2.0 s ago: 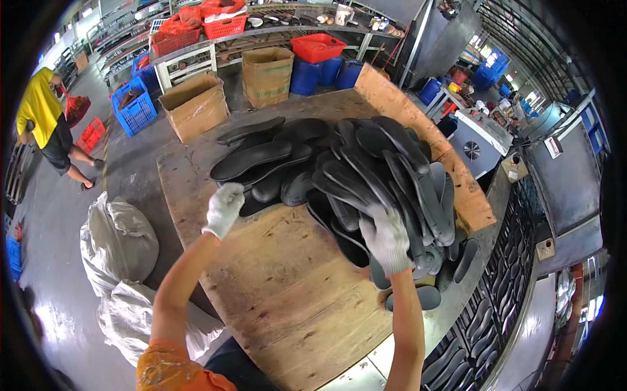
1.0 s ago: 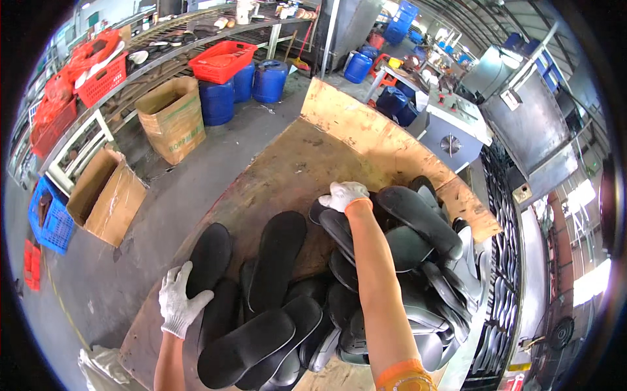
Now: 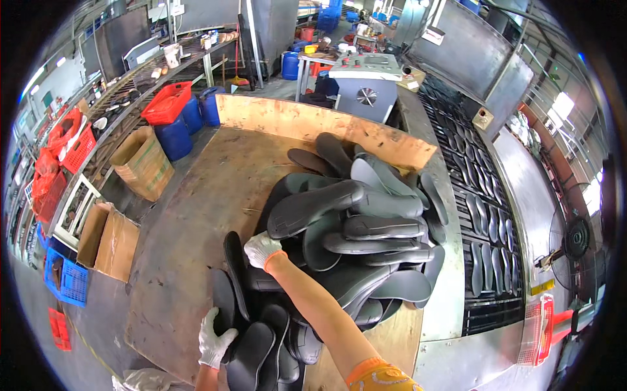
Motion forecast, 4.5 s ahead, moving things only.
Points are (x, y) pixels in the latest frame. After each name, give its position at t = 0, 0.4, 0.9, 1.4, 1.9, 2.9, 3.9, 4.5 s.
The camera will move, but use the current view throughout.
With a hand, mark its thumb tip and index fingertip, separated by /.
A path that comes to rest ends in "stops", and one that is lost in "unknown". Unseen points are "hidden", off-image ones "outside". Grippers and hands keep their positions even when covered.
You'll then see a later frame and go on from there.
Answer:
black insole: hidden hidden hidden hidden hidden hidden (445, 382) outside
black insole: hidden hidden hidden hidden hidden (459, 344) (469, 366) (479, 352)
black insole: hidden hidden hidden hidden hidden (468, 343) (475, 368) (487, 352)
black insole: (222, 301) (268, 351) (320, 365) (330, 361) (345, 358) stops
left hand: (233, 333)/(214, 310) (282, 372)/(260, 352) (336, 384)/(313, 370) (349, 374)/(325, 359) (361, 368)/(331, 355) (429, 354)/(422, 351) (433, 377)/(420, 374) outside
right hand: (253, 254)/(256, 250) (286, 294)/(285, 291) (334, 329)/(334, 326) (440, 323)/(455, 314) (424, 321)/(421, 313) (449, 357)/(451, 341) (464, 375)/(457, 363) (467, 358)/(466, 353)

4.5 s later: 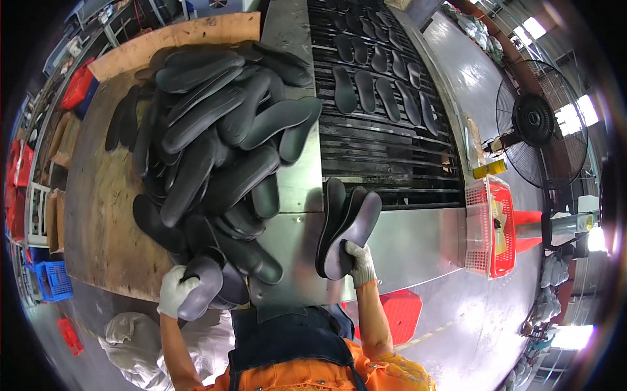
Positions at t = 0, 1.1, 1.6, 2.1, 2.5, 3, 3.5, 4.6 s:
black insole: (199, 285) (346, 168) (361, 158) (350, 155) (351, 103) stops
black insole: (341, 233) (424, 160) (426, 151) (421, 141) stops
black insole: (354, 235) (425, 157) (431, 148) (440, 144) (435, 115) stops
left hand: (195, 283)/(191, 274) (341, 152)/(338, 155) (360, 145)/(355, 146) (346, 143)/(338, 141) (344, 179)/(334, 171) (229, 271)/(206, 272) (224, 277)/(197, 278) (212, 280)/(206, 281)
right hand: (346, 244)/(345, 236) (420, 167)/(421, 164) (418, 163)/(431, 149) (429, 162)/(438, 153) (396, 197)/(401, 185) (333, 245)/(329, 229) (258, 250)/(234, 224) (303, 250)/(295, 226)

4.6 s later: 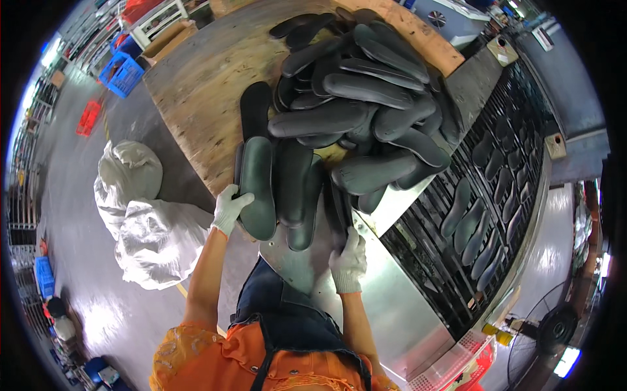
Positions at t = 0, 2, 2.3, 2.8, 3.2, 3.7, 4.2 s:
black insole: hidden hidden hidden (498, 280) (494, 268) (491, 263) (496, 253)
black insole: hidden (420, 179) (408, 174) (451, 249) (458, 250) stops
black insole: hidden (415, 282) (434, 276) (454, 280) (456, 276) (466, 263) (466, 263)
black insole: (335, 210) (431, 284) (449, 279) (467, 284) (470, 278) (485, 279) (484, 272)
black insole: (343, 210) (487, 298) (501, 297) (507, 296) (504, 287) (507, 286) (502, 285)
left hand: (251, 197)/(244, 193) (369, 188)/(383, 156) (356, 158)/(357, 136) (422, 238)/(424, 226) (417, 237)/(420, 227) (411, 233)/(414, 224) (416, 228)/(417, 220)
right hand: (338, 249)/(354, 227) (407, 293)/(411, 280) (424, 284)/(430, 273) (444, 290)/(447, 280) (452, 283)/(452, 279) (458, 284)/(476, 286) (469, 292)/(480, 294)

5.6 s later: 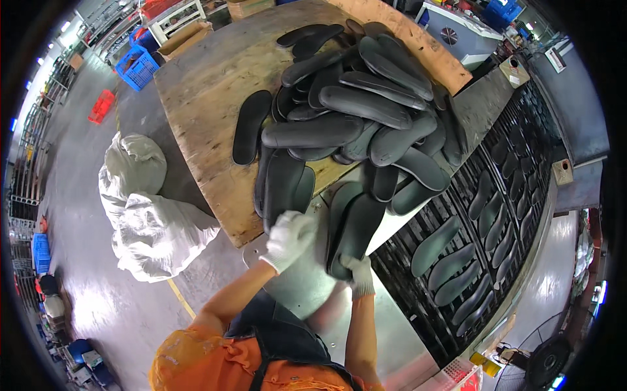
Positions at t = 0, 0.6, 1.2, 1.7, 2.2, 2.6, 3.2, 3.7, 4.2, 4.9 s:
black insole: (265, 181) (265, 181) (265, 181) (266, 185) (286, 229) (283, 236) (321, 280) (388, 323) (425, 288) (433, 282)
black insole: (303, 194) (297, 221) (301, 225) (301, 225) (301, 225) (325, 250) (362, 286) (390, 314) (432, 282) (445, 284)
black insole: hidden hidden (307, 248) (309, 246) (305, 243) (307, 242) (343, 278) (417, 309) (449, 299) (446, 296)
black insole: (341, 220) (327, 240) (322, 243) (323, 241) (320, 239) (325, 236) (353, 282) (425, 319) (457, 307) (461, 306)
black insole: (358, 235) (345, 256) (338, 254) (337, 252) (335, 250) (337, 247) (369, 293) (432, 327) (459, 314) (465, 314)
left hand: (312, 235)/(311, 217) (267, 237)/(267, 201) (283, 225)/(276, 208) (272, 201)/(255, 174) (283, 253)/(278, 228) (280, 237)/(272, 217) (299, 282)/(298, 262) (356, 315)/(362, 311) (401, 284)/(402, 271) (413, 276)/(413, 264)
right hand: (341, 257)/(343, 245) (325, 281)/(327, 263) (321, 275)/(326, 260) (317, 273)/(324, 258) (318, 272)/(327, 254) (315, 260)/(324, 245) (335, 298)/(336, 284) (395, 326)/(398, 314) (434, 309)/(433, 304) (442, 312)/(444, 310)

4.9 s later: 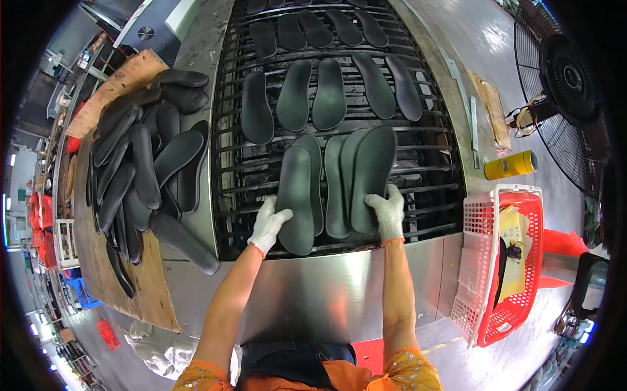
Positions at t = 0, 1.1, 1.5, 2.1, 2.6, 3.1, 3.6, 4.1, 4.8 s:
black insole: (296, 200) (241, 177) stops
black insole: (312, 184) (260, 165) stops
black insole: (336, 188) (288, 167) stops
black insole: (354, 180) (325, 166) stops
black insole: (373, 179) (361, 171) stops
black insole: hidden hidden (139, 239) (137, 245) (140, 264) (158, 281) (158, 282) (158, 282) (140, 295)
black insole: hidden hidden (129, 230) (134, 227) (141, 258) (175, 290) (173, 290) (171, 293) (145, 301)
black insole: (184, 242) (197, 230) (193, 230) (188, 236) (188, 236) (188, 236) (185, 247) (189, 265) (185, 264)
black insole: (114, 197) (114, 197) (114, 197) (114, 197) (131, 226) (146, 247) stops
left hand: (288, 212)/(284, 200) (198, 252)/(191, 244) (149, 257)/(136, 258) (131, 238)/(119, 230) (162, 283)/(155, 273) (186, 305)/(185, 295) (188, 302)/(181, 292) (188, 303)/(180, 290) (163, 305)/(161, 291)
right hand: (368, 196)/(374, 189) (324, 234)/(324, 219) (211, 272)/(204, 255) (139, 244)/(144, 235) (149, 290)/(153, 276) (196, 294)/(187, 275) (201, 274)/(199, 237) (205, 289)/(202, 267) (200, 283)/(195, 261)

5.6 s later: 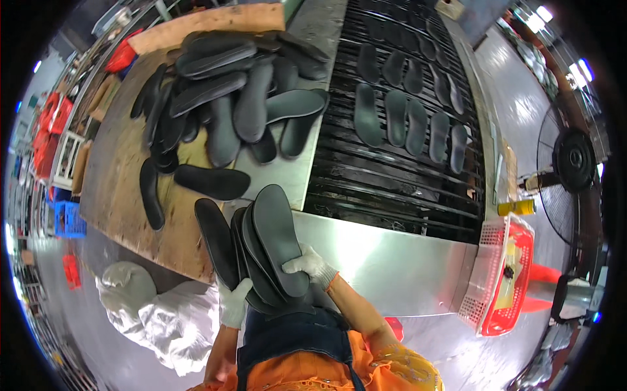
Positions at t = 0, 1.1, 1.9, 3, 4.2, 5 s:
black insole: (218, 244) (391, 165) (382, 160) (335, 134) stops
black insole: (247, 264) (389, 175) stops
black insole: (260, 254) (421, 188) (417, 168) stops
black insole: (268, 247) (432, 190) (441, 180) stops
black insole: (280, 239) (452, 188) (463, 196) (439, 169) stops
black insole: (292, 105) (292, 105) (292, 105) (293, 104) (307, 193) (305, 214)
black insole: (222, 132) (222, 132) (222, 132) (224, 130) (231, 208) (282, 238)
left hand: (251, 281)/(228, 257) (353, 195)/(342, 187) (353, 198)/(342, 191) (231, 159)/(211, 147) (243, 250)/(233, 230) (260, 229)/(247, 213)
right hand: (285, 269)/(280, 248) (430, 206)/(433, 199) (458, 216)/(463, 212) (266, 121)/(297, 112) (312, 205)/(309, 192) (297, 250)/(303, 229)

